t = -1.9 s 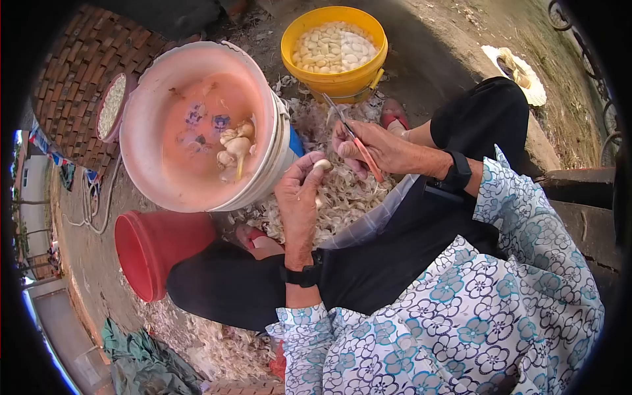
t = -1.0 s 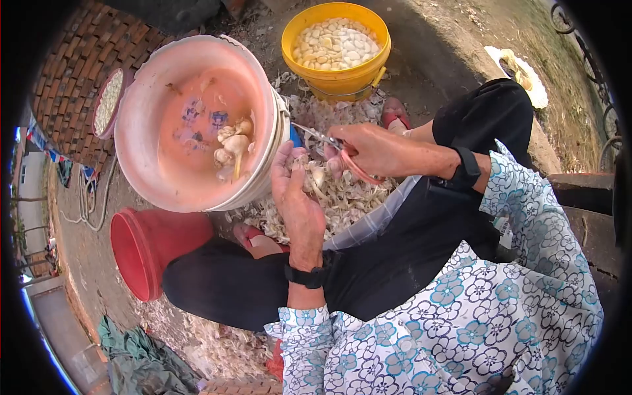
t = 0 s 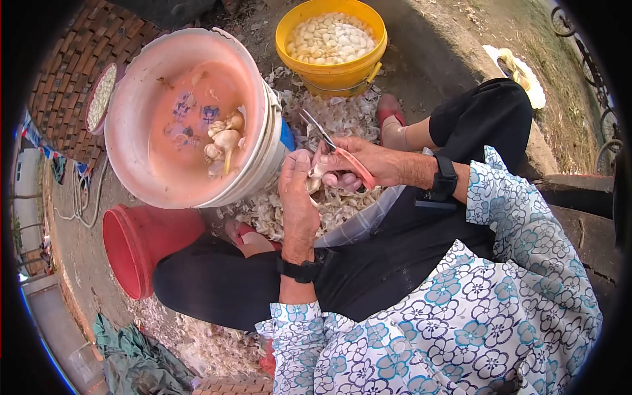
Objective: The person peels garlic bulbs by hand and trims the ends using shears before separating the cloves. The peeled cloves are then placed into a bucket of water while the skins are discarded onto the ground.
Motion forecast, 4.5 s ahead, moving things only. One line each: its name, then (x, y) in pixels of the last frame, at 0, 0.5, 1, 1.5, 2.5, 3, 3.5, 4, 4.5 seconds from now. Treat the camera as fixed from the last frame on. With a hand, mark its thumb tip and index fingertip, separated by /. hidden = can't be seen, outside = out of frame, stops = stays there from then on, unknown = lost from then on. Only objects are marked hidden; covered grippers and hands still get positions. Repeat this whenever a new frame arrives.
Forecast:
shears with orange-pink handles: (336, 149) (339, 142) (345, 2) (326, 150) (342, 137) (338, 148) (344, 170) (332, 165) (345, 137)
partly peeled garlic bulb: (314, 182) (303, 179) (305, 166) (308, 160) (284, 188) (315, 195) (303, 187) (306, 189) (308, 190)
white garlic clove: hidden hidden hidden hidden (312, 145) (318, 159) (315, 162) stops
left hand: (302, 152)/(312, 151) (289, 157)/(292, 155) (288, 162)/(298, 145) (298, 154)/(302, 149) (272, 161)/(286, 163) (323, 162)/(321, 152) (312, 168)/(306, 160) (321, 167)/(320, 163) (308, 161)/(303, 154)
right hand: (324, 161)/(322, 166) (326, 158)/(316, 159) (341, 16)/outside (328, 160)/(318, 145) (322, 145)/(307, 142) (324, 158)/(310, 148) (348, 178)/(348, 167) (351, 177)/(352, 162) (327, 134)/(329, 155)

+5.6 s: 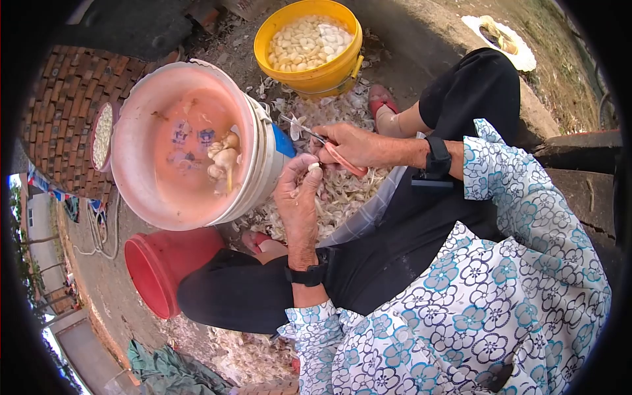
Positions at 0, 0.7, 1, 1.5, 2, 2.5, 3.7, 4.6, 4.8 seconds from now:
shears with orange-pink handles: (326, 144) (332, 128) (317, 157) (309, 5) (325, 150) (330, 138) (323, 137) (327, 126) (317, 84)
partly peeled garlic bulb: (315, 197) (297, 194) (310, 191) (306, 170) (302, 157) (308, 174) (322, 169) (316, 180) (307, 173)
white garlic clove: (314, 167) (289, 169) (303, 167) hidden hidden hidden hidden hidden hidden
left hand: (315, 166)/(312, 157) (279, 170)/(287, 172) (294, 164)/(304, 165) (314, 172)/(301, 149) (303, 161)/(300, 146) (293, 168)/(304, 165) (316, 169)/(325, 160) (306, 167)/(316, 163) (297, 169)/(304, 157)
right hand: (318, 157)/(315, 154) (346, 127)/(329, 121) (306, 174)/(314, 166) (319, 16)/(313, 10) (332, 157)/(324, 154) (329, 159)/(328, 153) (310, 151)/(316, 145) (321, 142)/(316, 134) (312, 101)/(301, 94)

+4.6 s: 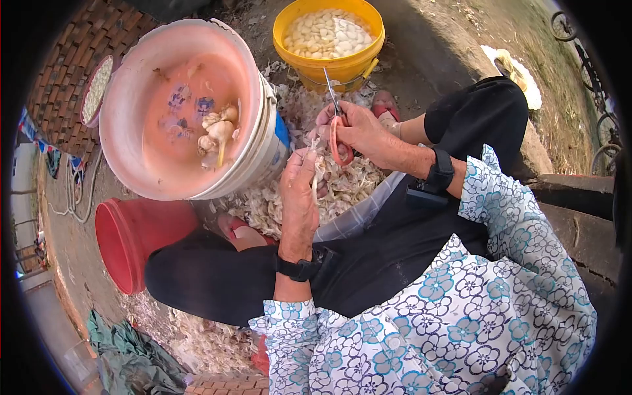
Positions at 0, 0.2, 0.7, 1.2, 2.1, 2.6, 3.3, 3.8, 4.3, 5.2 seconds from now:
shears with orange-pink handles: (338, 117) (342, 71) (323, 158) (332, 150) (328, 144) (333, 141) (325, 146) (335, 113) (321, 143) (326, 142)
partly peeled garlic bulb: (317, 170) (310, 160) (317, 172) (309, 160) (300, 162) (300, 163) (294, 163) (287, 164) (315, 155) (304, 166)
white garlic clove: hidden hidden hidden hidden (318, 169) (319, 160) (315, 145) (311, 132) hidden hidden
left hand: (310, 154)/(319, 152) (301, 153)/(310, 143) (305, 160)/(306, 148) (310, 163)/(309, 152) (309, 156)/(306, 150) (310, 158)/(309, 153) (303, 155)/(307, 153) (300, 163)/(291, 150) (331, 164)/(310, 144) (286, 152)/(294, 155)
right hand: (329, 131)/(324, 123) (333, 87)/(324, 77) (335, 163)/(325, 147) (332, 161)/(326, 156) (336, 148)/(319, 142) (329, 150)/(319, 146) (328, 162)/(319, 158) (318, 134)/(317, 121) (333, 152)/(321, 143) (312, 147)/(311, 131)

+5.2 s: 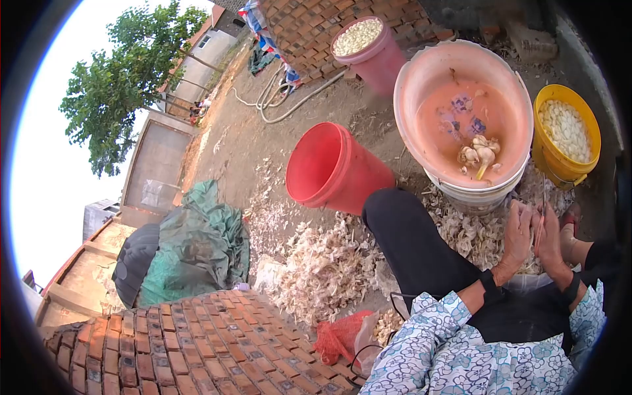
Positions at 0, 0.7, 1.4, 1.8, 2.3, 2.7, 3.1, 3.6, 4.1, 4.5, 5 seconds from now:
shears with orange-pink handles: (543, 217) (539, 226) (579, 192) (555, 207) (535, 215) (545, 213) (564, 202) (545, 236) (565, 212) (551, 218) (555, 219)
partly peeled garlic bulb: (528, 223) (527, 236) (564, 208) hidden hidden hidden hidden hidden hidden hidden hidden
plump garlic clove: hidden hidden hidden (531, 215) (524, 231) (528, 220) (532, 209) (538, 210) (539, 208) (542, 209) (542, 214)
left hand: (526, 206)/(526, 211) (526, 209)/(528, 219) (521, 201)/(536, 201) (511, 193)/(534, 192) (518, 206)/(531, 212) (537, 217)/(539, 220) (534, 208)/(537, 218) (542, 209)/(540, 218) (540, 206)/(541, 214) (540, 215)/(545, 212) (539, 212)/(542, 216)
right hand: (536, 214)/(539, 202) (533, 224)/(539, 202) (570, 185)/(568, 184) (552, 218)/(550, 193) (534, 230)/(533, 211) (548, 227)/(544, 211) (555, 206)/(552, 196) (535, 246)/(542, 241) (556, 213)/(553, 219) (549, 226)/(548, 206) (547, 221)/(545, 207)

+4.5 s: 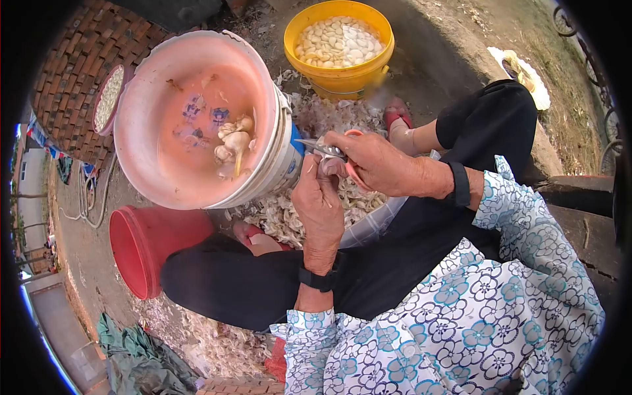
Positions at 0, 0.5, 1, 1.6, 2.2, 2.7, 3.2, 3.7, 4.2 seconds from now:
shears with orange-pink handles: (341, 155) (349, 150) (353, 146) (339, 165) (334, 149) (351, 123) (345, 184) (351, 129) (346, 139)
plump garlic clove: (322, 154) (327, 159) (338, 164) (310, 167) (326, 161) hidden hidden hidden hidden
slender garlic clove: hidden hidden hidden hidden hidden hidden hidden (338, 152) (327, 160)
left hand: (323, 163)/(330, 154) (319, 160)/(330, 158) (341, 163)/(352, 172) (323, 164)/(331, 163) (332, 171)/(330, 167) (318, 167)/(333, 175) (283, 164)/(324, 147) (334, 171)/(329, 148) (334, 164)/(332, 152)
right hand: (346, 164)/(325, 147) (338, 161)/(326, 147) (343, 161)/(340, 162) (343, 170)/(327, 157) (339, 164)/(330, 149) (339, 140)/(340, 135) (349, 177)/(331, 181) (339, 151)/(338, 135) (341, 161)/(340, 143)

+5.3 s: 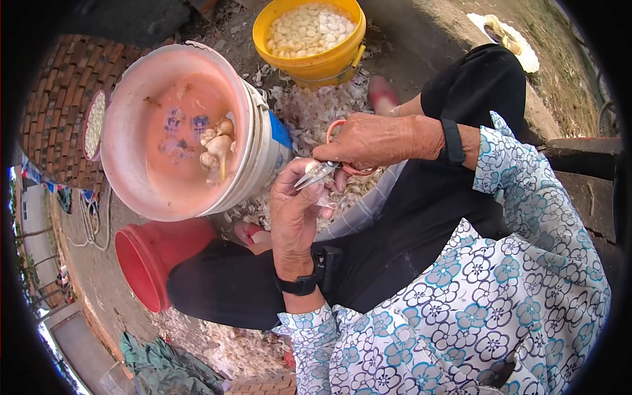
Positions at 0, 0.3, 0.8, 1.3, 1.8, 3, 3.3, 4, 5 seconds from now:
shears with orange-pink handles: (331, 166) (330, 140) (328, 140) (328, 131) (321, 147) (314, 155) (318, 150) (319, 97) (307, 122)
whole garlic bulb with long stalk: (219, 145) (219, 145) (219, 145) (219, 145) (219, 145) (219, 145) (219, 145) (222, 144) (282, 149)
slender garlic clove: (312, 168) (294, 165) (306, 160) (307, 154) (297, 163) hidden hidden hidden hidden
left hand: (313, 177)/(314, 161) (300, 166)/(299, 153) (308, 162)/(300, 154) (309, 156)/(301, 148) (302, 158)/(302, 150) (268, 166)/(303, 146) (308, 173)/(304, 155) (209, 154)/(211, 160) (300, 155)/(269, 132)
right hand: (341, 166)/(321, 158) (321, 165)/(307, 145) (317, 153)/(317, 157) (316, 147)/(319, 151) (319, 162)/(313, 150) (320, 161)/(303, 155) (330, 157)/(311, 160) (329, 112)/(310, 113) (295, 147)/(290, 137)

